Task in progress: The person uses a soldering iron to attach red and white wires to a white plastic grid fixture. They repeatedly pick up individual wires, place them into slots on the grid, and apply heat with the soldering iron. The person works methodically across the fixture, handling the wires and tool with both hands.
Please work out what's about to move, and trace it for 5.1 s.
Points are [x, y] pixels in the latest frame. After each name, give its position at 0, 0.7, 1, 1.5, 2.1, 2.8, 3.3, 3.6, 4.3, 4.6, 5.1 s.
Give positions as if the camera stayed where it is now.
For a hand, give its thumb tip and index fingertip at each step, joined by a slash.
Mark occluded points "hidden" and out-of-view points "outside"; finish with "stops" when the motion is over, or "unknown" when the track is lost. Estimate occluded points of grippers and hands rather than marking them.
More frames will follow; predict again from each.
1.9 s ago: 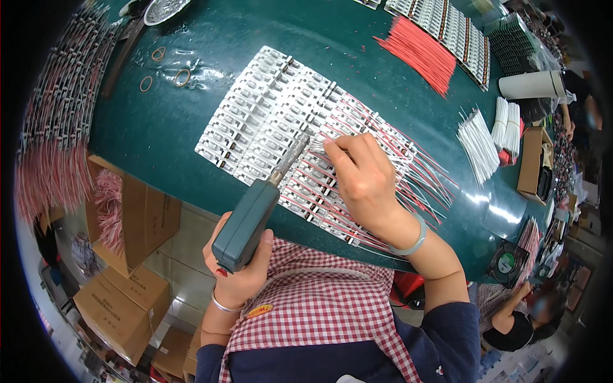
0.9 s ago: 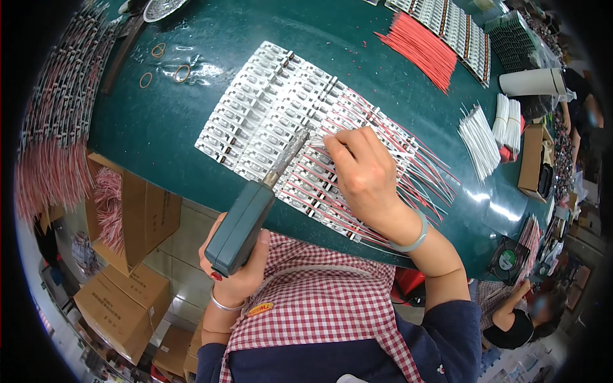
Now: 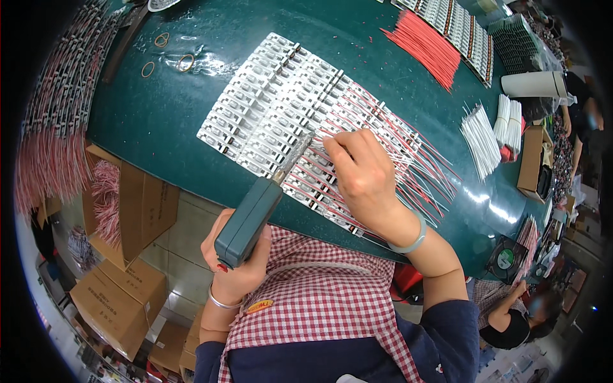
dark green soldering gun: [250, 219] [245, 221] [253, 218] [242, 223] [246, 226] [234, 232] [238, 234] [243, 234] [232, 236] [235, 238] [242, 239]
small bunch of white wires: [319, 143] [319, 142] [320, 141] [320, 142] [314, 148] [315, 150] [310, 156] [311, 156] [312, 157] [310, 162] [305, 163]
left hand: [264, 230]/[258, 219] [262, 232]/[256, 220] [264, 228]/[259, 218] [262, 233]/[255, 220] [261, 237]/[253, 225] [257, 241]/[246, 226] [257, 244]/[248, 231] [258, 245]/[251, 234] [254, 247]/[244, 232] [255, 250]/[245, 236] [256, 250]/[248, 239]
right hand: [337, 162]/[332, 140] [339, 161]/[333, 141] [338, 161]/[333, 141] [338, 161]/[333, 141] [336, 161]/[326, 147] [335, 167]/[328, 149] [328, 174]/[322, 154] [329, 174]/[324, 158] [330, 175]/[324, 158] [328, 180]/[321, 162] [325, 175]/[314, 164]

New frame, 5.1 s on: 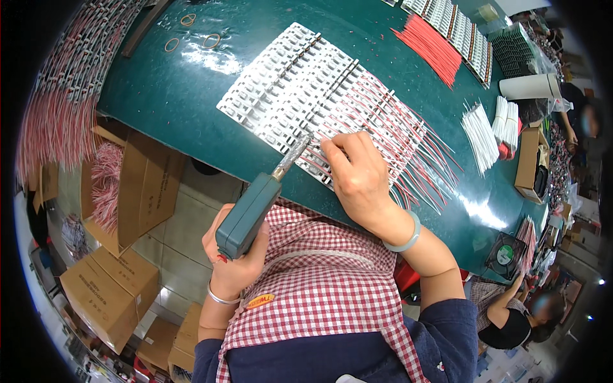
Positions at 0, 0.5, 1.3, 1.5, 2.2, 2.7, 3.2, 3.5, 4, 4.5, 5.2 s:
dark green soldering gun: [249, 214] [239, 220] [247, 221] [248, 222] [237, 228] [244, 229] [226, 231] [231, 228] [235, 228] [209, 221] [206, 214]
small bunch of white wires: [317, 143] [318, 143] [314, 149] [312, 148] [313, 155] [309, 154] [310, 155] [309, 154] [308, 153] hidden hidden
left hand: [263, 227]/[256, 215] [259, 231]/[251, 218] [261, 234]/[254, 223] [260, 233]/[255, 224] [256, 240]/[247, 227] [257, 239]/[250, 232] [252, 240]/[240, 228] [253, 238]/[243, 225] [255, 237]/[245, 226] [239, 230]/[227, 213] [236, 222]/[219, 202]
right hand: [335, 156]/[326, 143] [332, 158]/[328, 141] [330, 164]/[325, 150] [330, 164]/[325, 150] [329, 167]/[324, 154] [327, 163]/[321, 157] [325, 164]/[320, 158] [325, 163]/[320, 157] [326, 167]/[321, 158] [390, 135]/[391, 130] [479, 121]/[478, 117]

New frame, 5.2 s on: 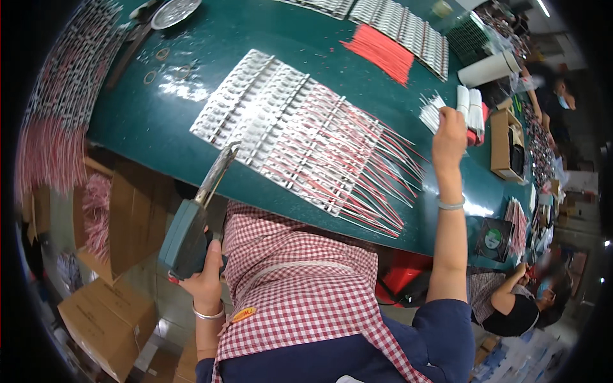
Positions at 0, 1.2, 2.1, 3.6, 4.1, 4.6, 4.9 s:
dark green soldering gun: [185, 237] [212, 253] [198, 258] [191, 248] [188, 250] [195, 240] [192, 244]
small bunch of white wires: hidden [268, 176] [270, 178] [234, 159] [238, 152] stops
left hand: [214, 243]/[196, 224] [234, 258]/[224, 247] [224, 262]/[211, 250] [210, 249]/[198, 240] [210, 250]/[196, 239] [214, 243]/[203, 234] [212, 246]/[201, 235]
right hand: [444, 114]/[442, 110] [286, 183]/[276, 172] [291, 187]/[279, 174] [257, 173]/[242, 153] [261, 165]/[246, 148] stops

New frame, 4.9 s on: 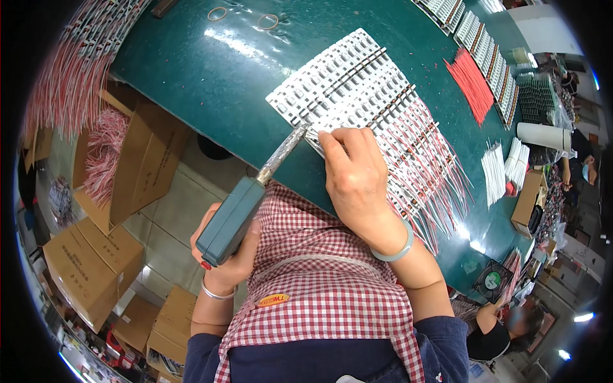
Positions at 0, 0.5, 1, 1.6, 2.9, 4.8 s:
dark green soldering gun: [232, 219] [229, 219] [235, 219] [224, 218] [231, 212] [249, 200]
small bunch of white wires: [315, 135] [314, 137] [313, 135] [316, 136] [329, 128] hidden
left hand: [255, 225]/[245, 212] [254, 225]/[242, 210] [255, 224]/[246, 214] [252, 231]/[232, 203] [258, 219]/[244, 199] [266, 208]/[263, 194]
right hand: [333, 151]/[325, 135] [333, 160]/[327, 138] [329, 158]/[324, 134] [334, 158]/[330, 135] [346, 149]/[342, 129] unknown

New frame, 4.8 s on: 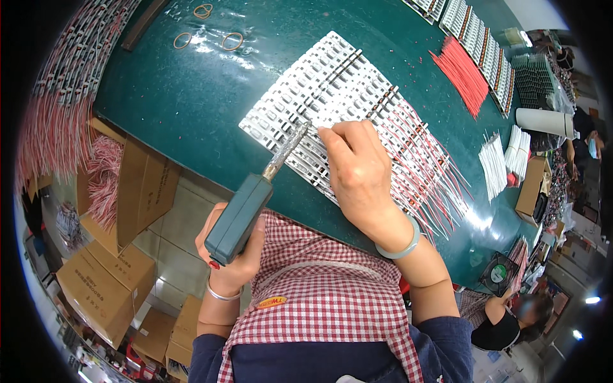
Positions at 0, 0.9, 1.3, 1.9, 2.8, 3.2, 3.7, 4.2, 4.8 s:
dark green soldering gun: [239, 217] [236, 211] [241, 209] [235, 209] [225, 208] [194, 192] [199, 183] [188, 172] [212, 191]
small bunch of white wires: hidden [322, 121] [321, 121] [330, 117] [325, 115] [421, 129] [434, 121] [445, 113] [333, 108]
left hand: [256, 223]/[252, 211] [258, 218]/[251, 204] [259, 217]/[253, 203] [261, 218]/[251, 201] [255, 215]/[241, 197] [236, 210]/[213, 180] [236, 204]/[210, 168] [205, 204]/[214, 171] [252, 211]/[229, 178]

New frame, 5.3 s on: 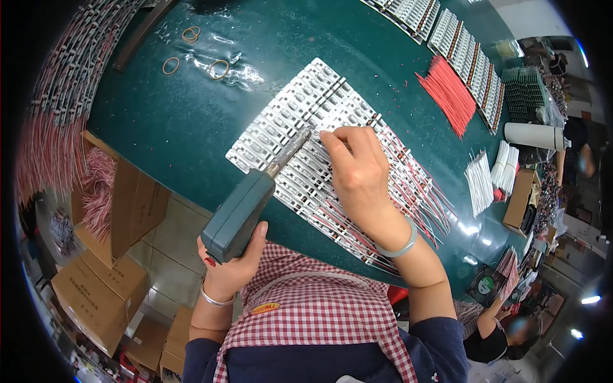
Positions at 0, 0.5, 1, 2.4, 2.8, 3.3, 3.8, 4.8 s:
dark green soldering gun: [239, 214] [243, 215] [227, 217] [241, 210] [250, 201] [253, 200] [248, 197] [248, 193]
small bunch of white wires: [317, 135] [316, 135] [321, 134] [324, 128] [328, 123] [328, 121] [337, 116] [333, 115]
left hand: [262, 228]/[252, 212] [261, 227]/[254, 216] [256, 233]/[244, 208] [265, 221]/[256, 206] [270, 215]/[264, 202] [270, 214]/[265, 201] [273, 212]/[264, 197] [274, 205]/[266, 190]
right hand: [338, 155]/[330, 134] [335, 155]/[328, 134] [337, 156]/[332, 133] [341, 148]/[337, 127] [344, 142]/[341, 123] [342, 142]/[340, 123] [352, 138]/[350, 120] [346, 135]/[345, 118]

